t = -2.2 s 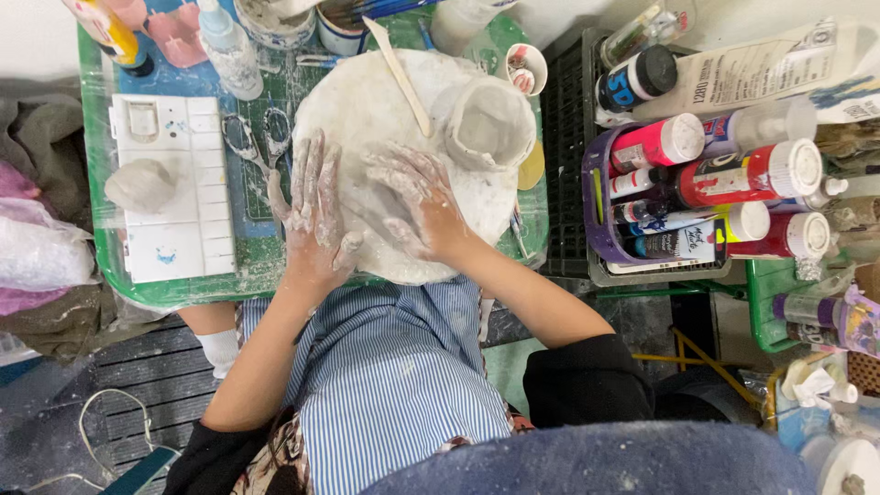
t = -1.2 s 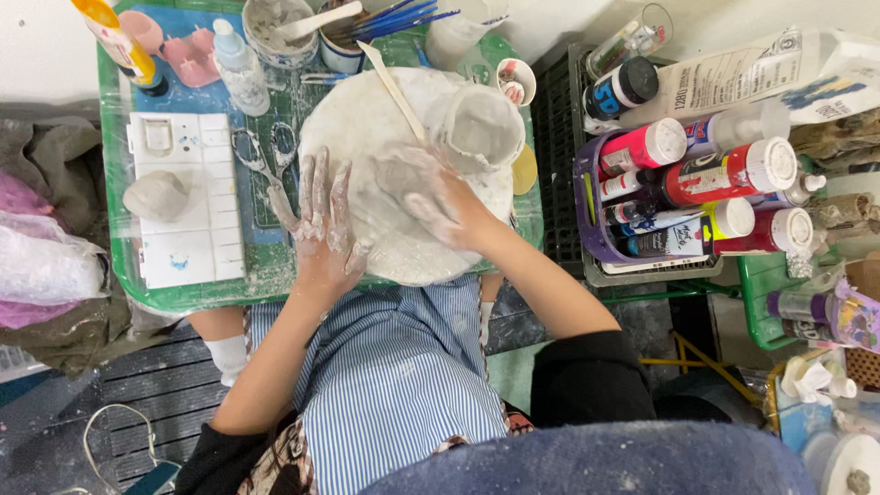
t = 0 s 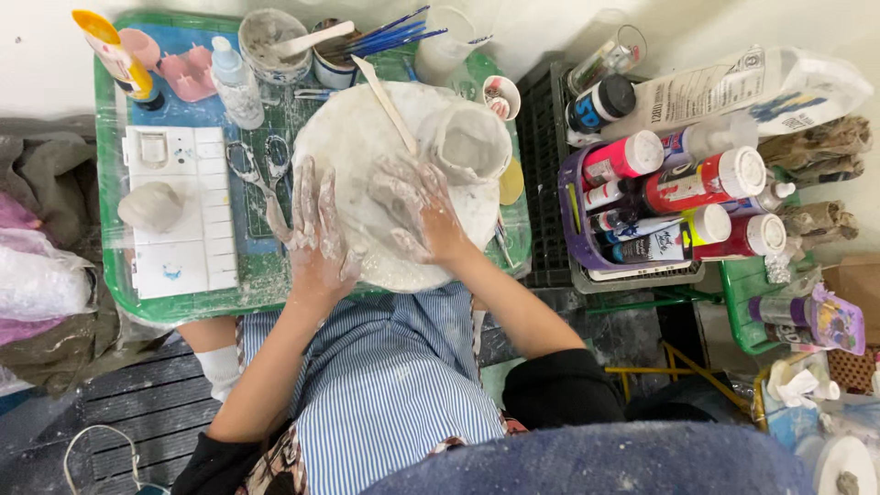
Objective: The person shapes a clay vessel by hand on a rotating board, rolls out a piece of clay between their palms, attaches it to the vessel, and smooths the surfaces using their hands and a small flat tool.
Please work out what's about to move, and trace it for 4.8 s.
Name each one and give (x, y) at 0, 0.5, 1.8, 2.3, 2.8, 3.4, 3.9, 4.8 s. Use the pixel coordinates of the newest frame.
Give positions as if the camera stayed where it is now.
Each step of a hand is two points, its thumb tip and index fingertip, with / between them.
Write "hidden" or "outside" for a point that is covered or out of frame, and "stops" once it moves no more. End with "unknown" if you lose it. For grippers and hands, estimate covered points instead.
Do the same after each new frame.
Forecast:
grey clay strip: (393, 203) (399, 205) (378, 191) (392, 198) (416, 214) (394, 201) (441, 219) (397, 220)
left hand: (356, 241)/(326, 171) (374, 241)/(328, 171) (361, 253)/(316, 208) (357, 264)/(290, 202) (363, 260)/(333, 229) (357, 267)/(326, 229) (352, 262)/(297, 203) (359, 259)/(313, 212)
right hand: (389, 230)/(383, 180) (391, 238)/(376, 189) (333, 167)/(326, 109) (321, 144)/(311, 70) (351, 115)/(351, 81) (390, 209)/(397, 166) (428, 219)/(435, 191) (425, 219)/(414, 185)

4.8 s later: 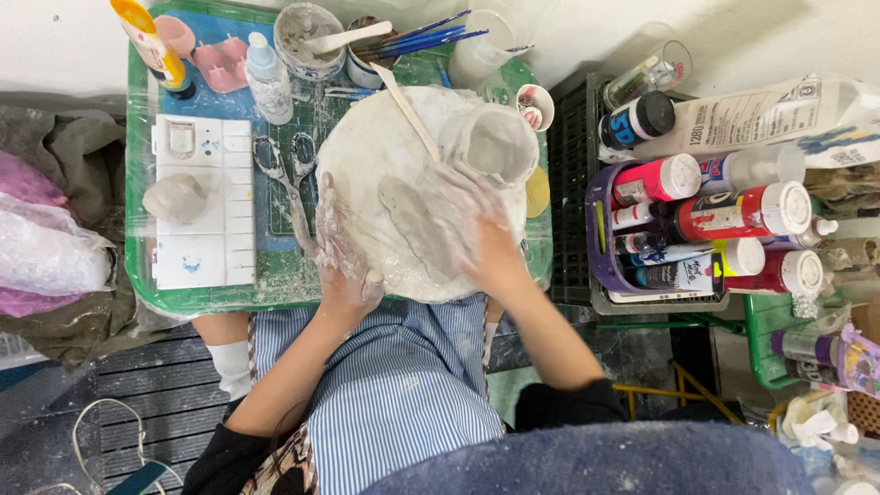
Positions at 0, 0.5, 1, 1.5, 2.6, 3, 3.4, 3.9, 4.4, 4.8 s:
grey clay strip: (418, 230) (399, 215) (381, 208) (417, 239) (369, 204) (408, 221) (375, 214) (383, 214) (383, 219) (393, 211)
left hand: (378, 266)/(337, 218) (379, 257)/(342, 208) (380, 268)/(355, 233) (380, 262)/(335, 213) (382, 264)/(338, 220) (385, 272)/(362, 229) (377, 264)/(327, 215) (377, 272)/(333, 230) (364, 255)/(322, 204) (356, 268)/(324, 206)
right hand: (445, 230)/(437, 197) (384, 225)/(387, 178) (361, 219)/(364, 159) (391, 181)/(387, 133) (337, 180)/(348, 119) (337, 129)/(351, 72) (316, 170)/(319, 100) (321, 155)/(320, 92) (374, 227)/(402, 178) (384, 218)/(408, 188)

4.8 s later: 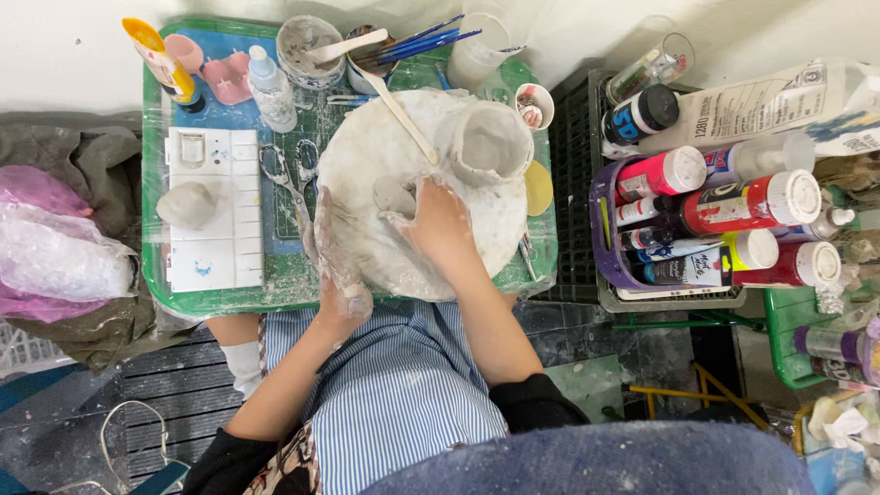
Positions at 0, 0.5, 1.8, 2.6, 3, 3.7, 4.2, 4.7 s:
grey clay strip: (396, 209) (449, 231) (399, 229) (397, 223) (368, 226) (394, 228) (393, 211) (392, 209)
left hand: (357, 265)/(325, 205) (362, 271)/(325, 214) (364, 282)/(325, 207) (356, 288)/(300, 241) (327, 252)/(303, 203) (340, 263)/(302, 203) (372, 218)/(354, 166) (389, 185)/(371, 145)
right hand: (388, 217)/(412, 187) (443, 225)/(461, 184) (310, 152)/(324, 78) (361, 199)/(354, 143) (357, 244)/(365, 178) (325, 171)/(344, 118) (396, 242)/(390, 203) (467, 215)/(502, 191)

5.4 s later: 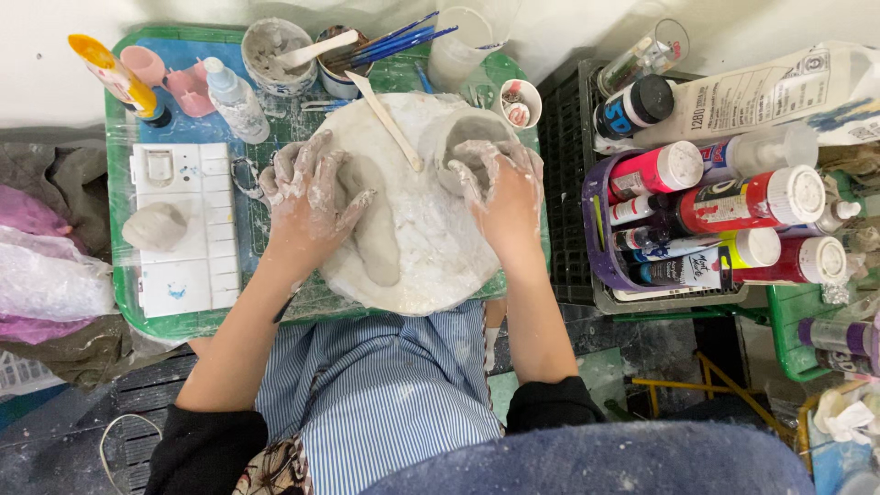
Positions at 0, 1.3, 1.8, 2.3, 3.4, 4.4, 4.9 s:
grey clay strip: (373, 220) (381, 226) (399, 240) (433, 250) (460, 169) stops
grey clay vessel: (474, 151) (442, 128) stops
left hand: (367, 200)/(343, 160) (361, 215)/(337, 175) (395, 249)/(375, 186) (409, 261)/(403, 239) (427, 166)/(432, 140) (433, 171)/(436, 143) (427, 173)/(432, 136)
right hand: (454, 173)/(466, 152) (386, 266)/(418, 216) (402, 261)/(417, 216) (447, 269)/(457, 236) (461, 184)/(478, 164) stops

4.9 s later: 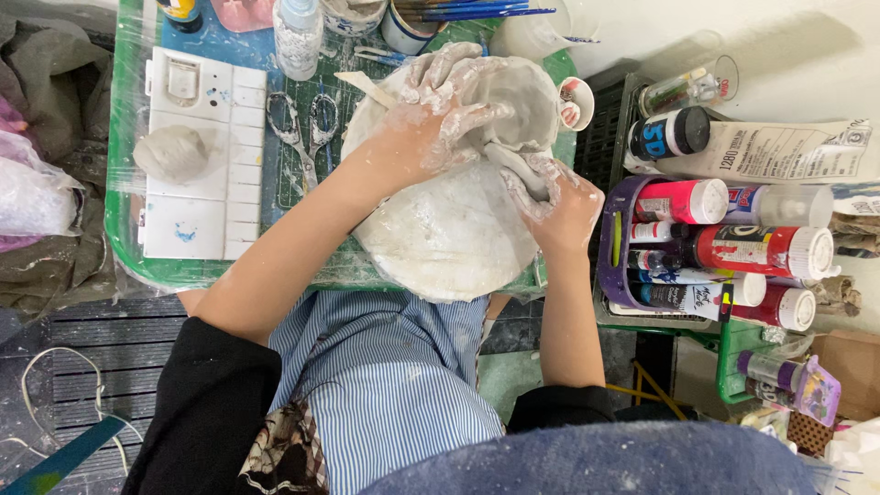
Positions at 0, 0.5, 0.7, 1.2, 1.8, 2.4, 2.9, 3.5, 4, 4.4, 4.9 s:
grey clay strip: (506, 159) (428, 223) (412, 218) (432, 194) (432, 194) (432, 190) (437, 196) (434, 193) (429, 191) (430, 190) (441, 192)
flat wooden modelling tool: (367, 88) (367, 88) (367, 88) (389, 81) (440, 152) (416, 144) (418, 142) (415, 142) (430, 154) (449, 173) (486, 209)
left hand: (473, 158)/(492, 120) (407, 207)/(404, 167) (412, 256)/(395, 206) (391, 239)/(384, 181) (409, 229)/(394, 158) (412, 208)/(391, 144) stops
right hand: (508, 175)/(528, 154) (445, 228)/(444, 203) (413, 199)/(427, 171) (402, 116)/(400, 77) (456, 170)/(454, 158) (446, 162)/(439, 151) (451, 153)/(446, 149) (442, 162)/(436, 150) (458, 174)/(454, 173) (471, 195)/(468, 190) (510, 232)/(504, 221)

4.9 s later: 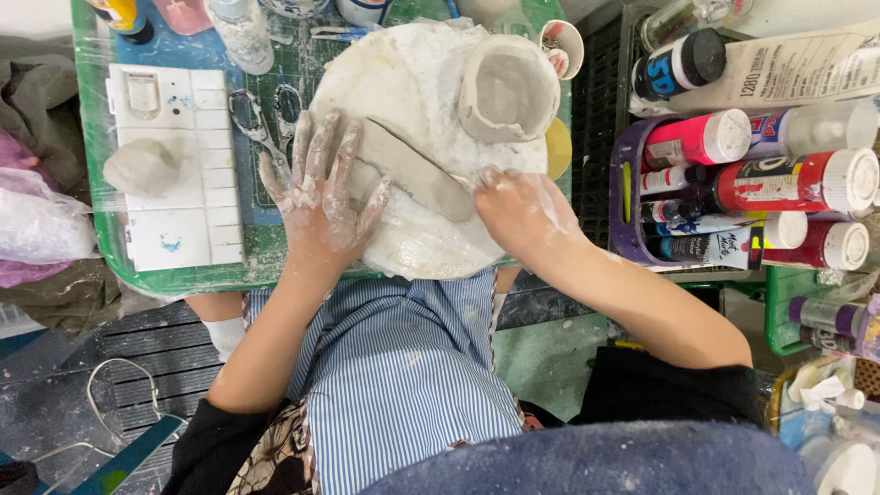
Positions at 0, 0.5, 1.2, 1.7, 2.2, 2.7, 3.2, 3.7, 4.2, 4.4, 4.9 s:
grey clay strip: (413, 172) (412, 177) (417, 175) (424, 181) (449, 188) (458, 197) (471, 214) (470, 200) (473, 182) (474, 163) (468, 143)
flat wooden modelling tool: (469, 183) (518, 208) (490, 184) (492, 184) (507, 194) (524, 200) (556, 211) (535, 179) (522, 187) (543, 170) (544, 149)
left hand: (384, 188)/(355, 125) (363, 166)/(342, 115) (386, 173)/(359, 141) (410, 216)/(370, 136) (423, 203)/(419, 133) (446, 225)/(446, 170) (435, 242)/(433, 200) (431, 210)/(429, 151) (445, 189)/(439, 136) (433, 174)/(429, 123) (423, 154)/(408, 100)
right hand: (498, 204)/(491, 193) (525, 224)/(528, 197) (493, 204)/(494, 182) (497, 203)/(496, 184) (490, 204)/(505, 173) (505, 206)/(508, 193) (533, 216)/(543, 207) (518, 199)/(541, 163) (486, 215)/(500, 183) (519, 189)/(536, 168) (520, 162)/(536, 143)

